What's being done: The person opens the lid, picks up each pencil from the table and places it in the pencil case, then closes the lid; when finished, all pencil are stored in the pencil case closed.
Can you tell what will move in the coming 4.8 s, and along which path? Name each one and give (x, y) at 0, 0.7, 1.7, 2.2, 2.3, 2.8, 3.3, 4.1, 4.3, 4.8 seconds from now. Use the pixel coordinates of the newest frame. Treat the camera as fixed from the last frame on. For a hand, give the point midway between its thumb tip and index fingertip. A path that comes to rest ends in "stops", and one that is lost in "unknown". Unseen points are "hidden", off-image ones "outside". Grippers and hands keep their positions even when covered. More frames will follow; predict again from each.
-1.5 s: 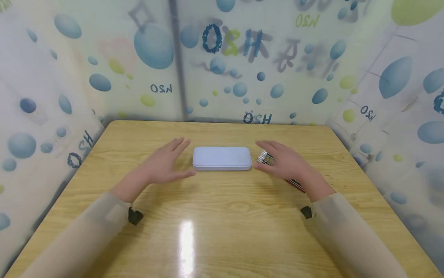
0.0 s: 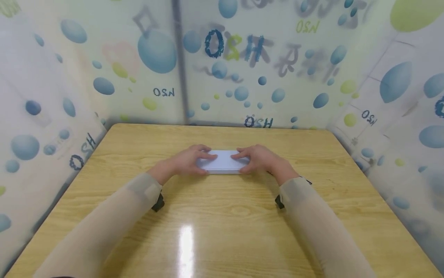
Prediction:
pale blue hinged pencil case: (223, 161) (223, 161) (223, 161) (223, 161) (223, 160) (223, 159) (222, 156) (222, 152) stops
left hand: (209, 164) (208, 164) (201, 158) (201, 151) (201, 150) (201, 144) (198, 137) (195, 135) (196, 136) (194, 139)
right hand: (231, 164) (231, 164) (243, 161) (241, 167) (240, 167) (237, 165) stops

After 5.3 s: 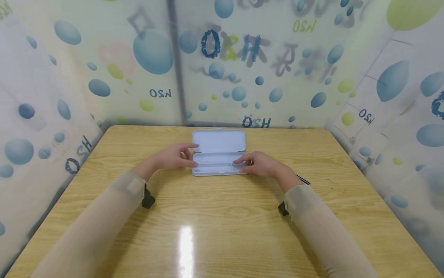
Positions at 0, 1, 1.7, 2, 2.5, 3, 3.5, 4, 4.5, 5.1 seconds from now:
right hand: (233, 168) (233, 168) (233, 168) (245, 160) (279, 162) stops

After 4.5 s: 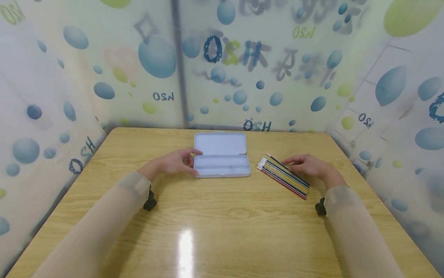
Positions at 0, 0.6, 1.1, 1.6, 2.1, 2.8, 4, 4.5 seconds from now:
dark pencil with white eraser: (289, 169) (289, 167) (289, 166) (290, 161) (276, 156) (240, 157) (222, 162) (222, 164)
right hand: (282, 166) (282, 165) (283, 165) (284, 162) (271, 156) (235, 157) (218, 162) (218, 163)

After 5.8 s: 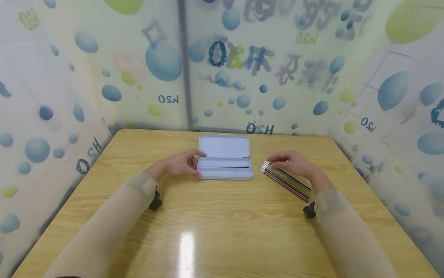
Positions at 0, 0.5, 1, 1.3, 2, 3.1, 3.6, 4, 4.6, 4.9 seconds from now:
dark pencil with white eraser: (289, 176) (289, 176) (289, 176) (289, 176) (289, 176) (289, 173) (290, 172) (292, 172) (293, 168) (289, 163)
right hand: (266, 162) (283, 167) (283, 170) (282, 171) (283, 170) (283, 169) (284, 170) (285, 170) (287, 166) (283, 162)

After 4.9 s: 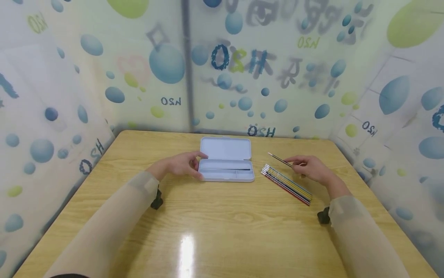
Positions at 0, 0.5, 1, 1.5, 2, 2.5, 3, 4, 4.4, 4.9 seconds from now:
dark pencil with white eraser: (291, 165) (276, 161) (258, 160) (240, 160) (229, 164) (226, 166) stops
right hand: (285, 164) (269, 160) (251, 159) (234, 161) (224, 163) (221, 166) (221, 165) (249, 162) (269, 167) (281, 172)

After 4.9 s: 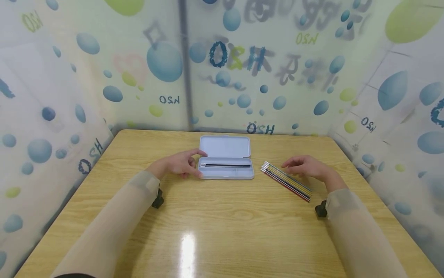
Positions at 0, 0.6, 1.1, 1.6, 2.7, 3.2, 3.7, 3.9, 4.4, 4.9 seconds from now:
grey-green pencil: (289, 176) (289, 176) (289, 176) (290, 175) (292, 172) (295, 167) (289, 160) (283, 157) (261, 156) (242, 157)
right hand: (281, 169) (280, 171) (280, 171) (280, 170) (281, 168) (285, 162) (279, 156) (272, 155) (254, 156) (236, 157)

